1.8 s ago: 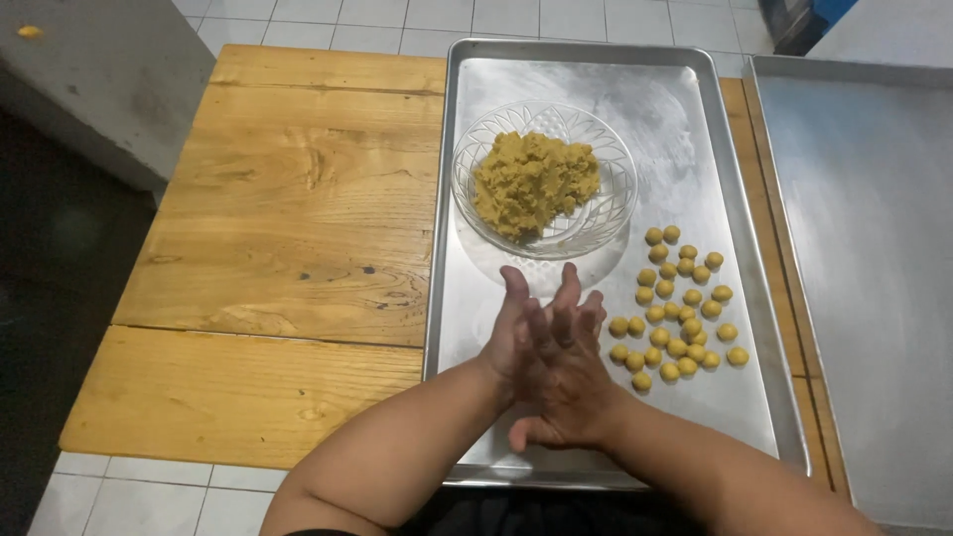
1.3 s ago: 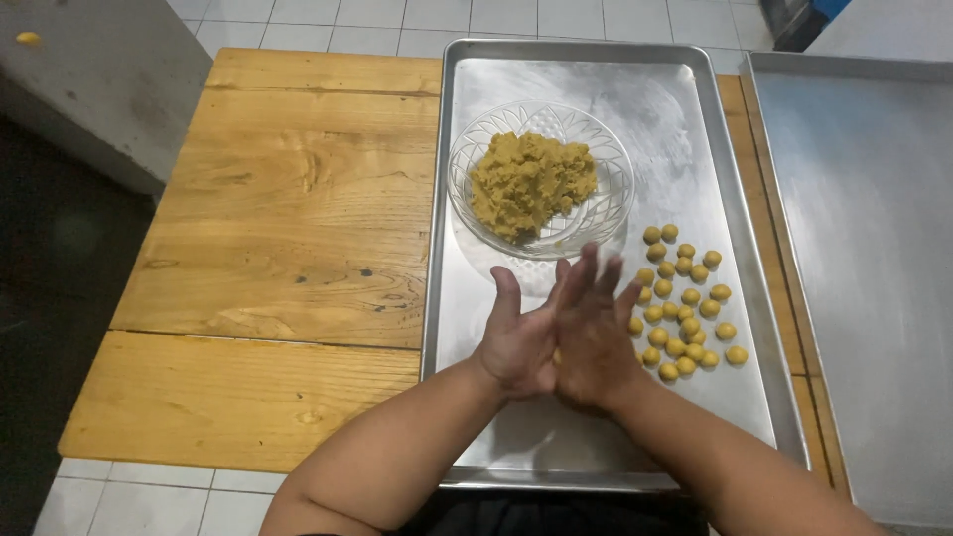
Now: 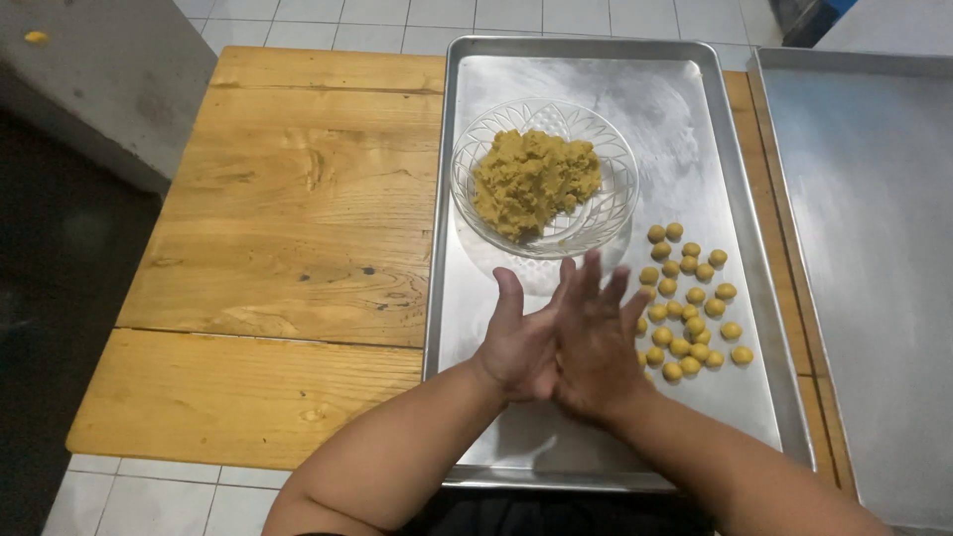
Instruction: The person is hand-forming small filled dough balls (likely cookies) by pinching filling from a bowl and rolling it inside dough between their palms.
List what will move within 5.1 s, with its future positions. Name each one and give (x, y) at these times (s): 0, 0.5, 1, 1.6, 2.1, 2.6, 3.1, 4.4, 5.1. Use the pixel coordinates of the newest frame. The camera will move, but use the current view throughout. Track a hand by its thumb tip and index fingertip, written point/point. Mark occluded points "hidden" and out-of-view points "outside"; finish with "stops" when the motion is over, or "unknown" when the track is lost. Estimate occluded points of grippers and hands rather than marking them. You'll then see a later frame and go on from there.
left hand: (490, 273)/(595, 263) (493, 275)/(598, 262) (503, 263)/(593, 265) (493, 262)/(574, 265) (489, 240)/(541, 231) (502, 244)/(528, 230) (510, 246)/(535, 235) (495, 251)/(595, 264) (496, 267)/(601, 262)
right hand: (531, 400)/(571, 276) (543, 368)/(592, 255) (536, 355)/(588, 242) (570, 375)/(539, 346) (650, 371)/(625, 359) (535, 346)/(512, 328) (544, 352)/(536, 345) (500, 371)/(510, 262) (533, 335)/(587, 231)

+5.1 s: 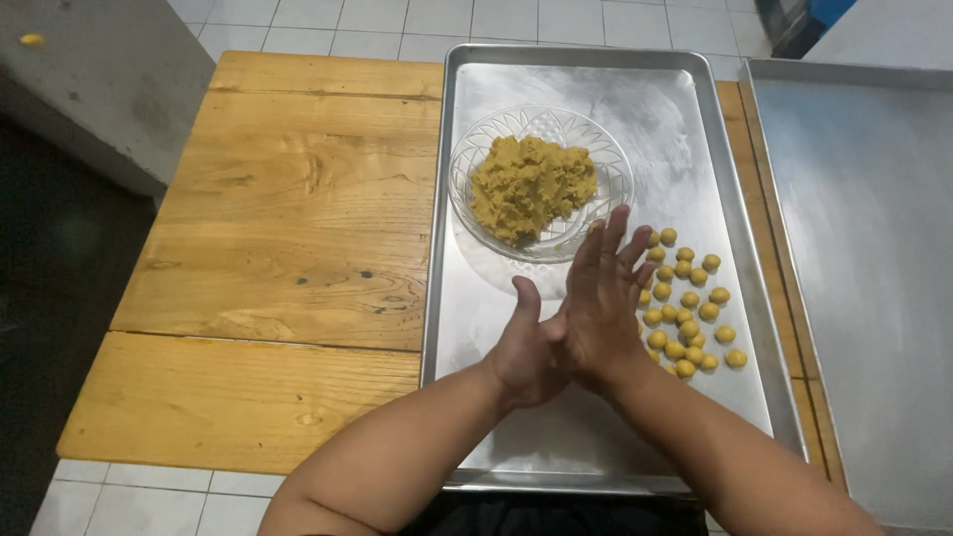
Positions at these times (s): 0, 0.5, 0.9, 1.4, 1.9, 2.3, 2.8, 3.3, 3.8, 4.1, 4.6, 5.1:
left hand: (496, 270)/(599, 266) (504, 258)/(626, 269) (495, 316)/(592, 288) (504, 273)/(609, 280) (486, 369)/(523, 265) (493, 265)/(579, 272) (545, 283)/(604, 286) (606, 318)/(605, 286) (564, 267)/(571, 248) (558, 258)/(568, 244) (558, 265)/(567, 253) (559, 264)/(573, 257)
right hand: (533, 338)/(585, 234) (508, 390)/(548, 265) (524, 375)/(566, 243) (502, 395)/(531, 270) (510, 382)/(531, 262) (567, 349)/(555, 313) (606, 349)/(602, 337) (706, 252)/(700, 234) (640, 288)/(634, 267) (548, 365)/(535, 342) (543, 349)/(539, 342) (579, 355)/(580, 331)

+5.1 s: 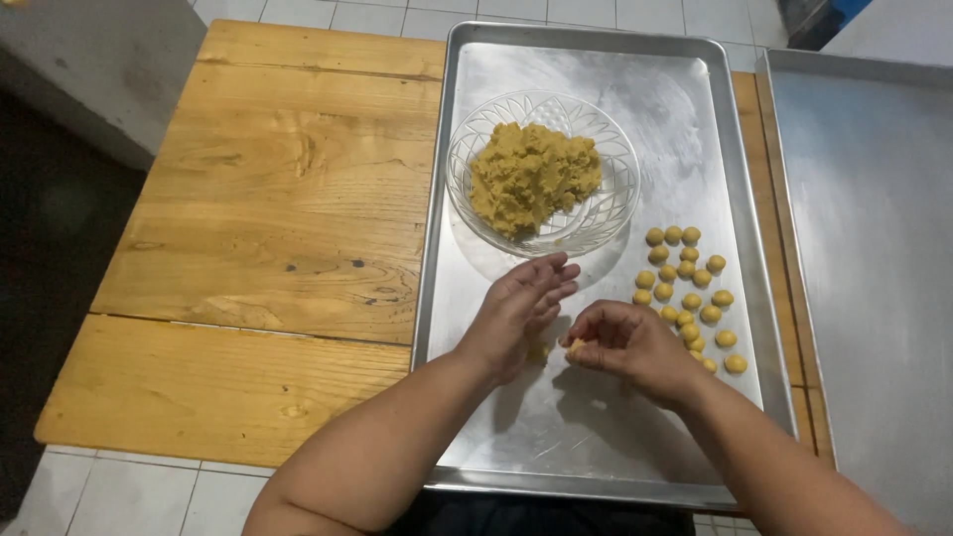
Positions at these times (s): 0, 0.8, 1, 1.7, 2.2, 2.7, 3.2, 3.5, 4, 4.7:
small yellow dough ball: (575, 347) (509, 305) (509, 312) hidden hidden hidden hidden hidden hidden hidden
left hand: (549, 265)/(566, 257) (497, 234)/(547, 225) (476, 232)/(566, 236) (504, 259)/(578, 247) (477, 254)/(581, 244) (490, 266)/(575, 259) (506, 255)/(612, 267) (488, 259)/(587, 256) (488, 270)/(601, 260) (470, 365)/(546, 250)
right hand: (566, 360)/(569, 335) (546, 356)/(544, 341) (540, 354)/(537, 346) (529, 332)/(520, 331) (495, 416)/(494, 292) (522, 391)/(544, 292) (518, 372)/(574, 243) (499, 407)/(546, 289) (528, 340)/(587, 257) (498, 425)/(537, 304)

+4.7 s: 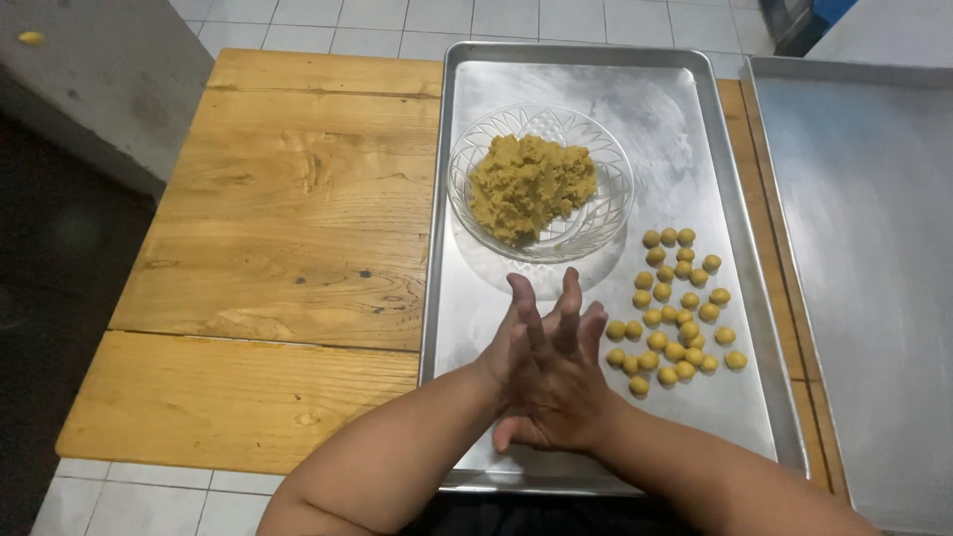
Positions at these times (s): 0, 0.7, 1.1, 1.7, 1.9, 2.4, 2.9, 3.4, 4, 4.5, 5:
small yellow dough ball: hidden (574, 344) hidden hidden hidden (680, 293) stops
left hand: (477, 370)/(547, 258) (501, 261)/(603, 262) (504, 269)/(583, 285) (580, 296)/(600, 285) (574, 292)/(594, 279) (524, 256)/(556, 249) (534, 260)/(560, 254) (541, 263)/(572, 261) (498, 263)/(580, 262) (478, 314)/(579, 257) (482, 274)/(594, 265)
right hand: (507, 430)/(540, 309) (573, 365)/(584, 254) (586, 371)/(560, 345) (682, 302)/(680, 281) (686, 294)/(682, 275) (540, 367)/(528, 328) (549, 359)/(550, 355) (565, 346)/(559, 330) (509, 377)/(515, 269) (503, 432)/(510, 319) (529, 368)/(567, 266)

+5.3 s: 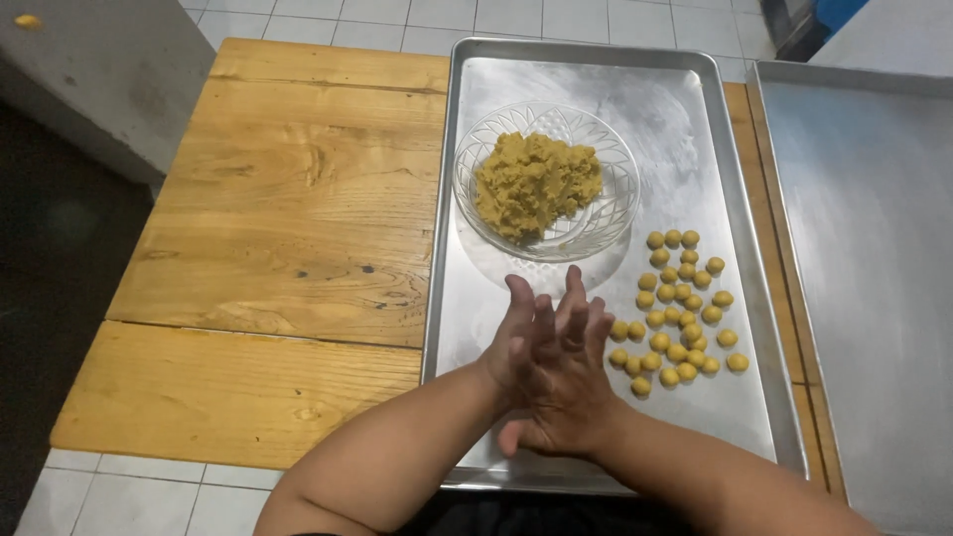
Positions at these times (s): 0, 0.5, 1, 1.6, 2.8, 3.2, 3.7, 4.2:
left hand: (500, 292)/(599, 251) (495, 272)/(611, 267) (504, 262)/(618, 271) (512, 256)/(619, 279) (527, 255)/(554, 246) (534, 259)/(552, 251) (547, 265)/(563, 255) (565, 284)/(591, 277)
right hand: (507, 447)/(514, 320) (515, 426)/(534, 313) (531, 386)/(559, 278) (529, 358)/(557, 243) (592, 375)/(572, 348) (551, 360)/(541, 352) (568, 364)/(564, 342) (550, 342)/(542, 345)

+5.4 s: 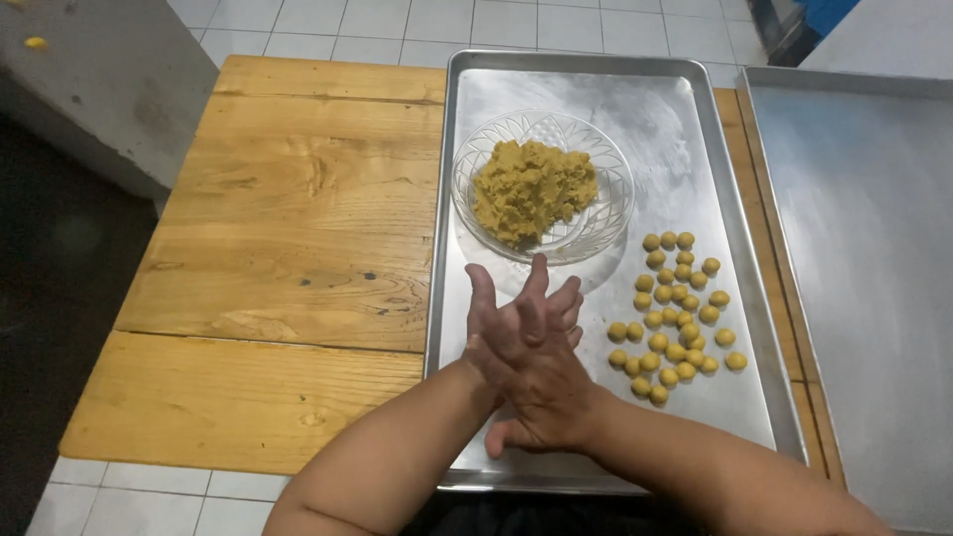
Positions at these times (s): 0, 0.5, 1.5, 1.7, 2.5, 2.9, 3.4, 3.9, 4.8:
left hand: (476, 273)/(560, 259) (485, 274)/(571, 259) (494, 317)/(576, 265) (475, 311)/(560, 255) (486, 385)/(539, 267) (513, 261)/(614, 281) (496, 273)/(560, 268) (494, 278)/(588, 269) (501, 253)/(566, 265)
right hand: (489, 450)/(477, 325) (523, 387)/(544, 274) (534, 354)/(585, 244) (500, 452)/(505, 325) (507, 409)/(535, 285) (541, 369)/(558, 250) (510, 427)/(517, 309) (511, 425)/(534, 304) (538, 380)/(542, 265)

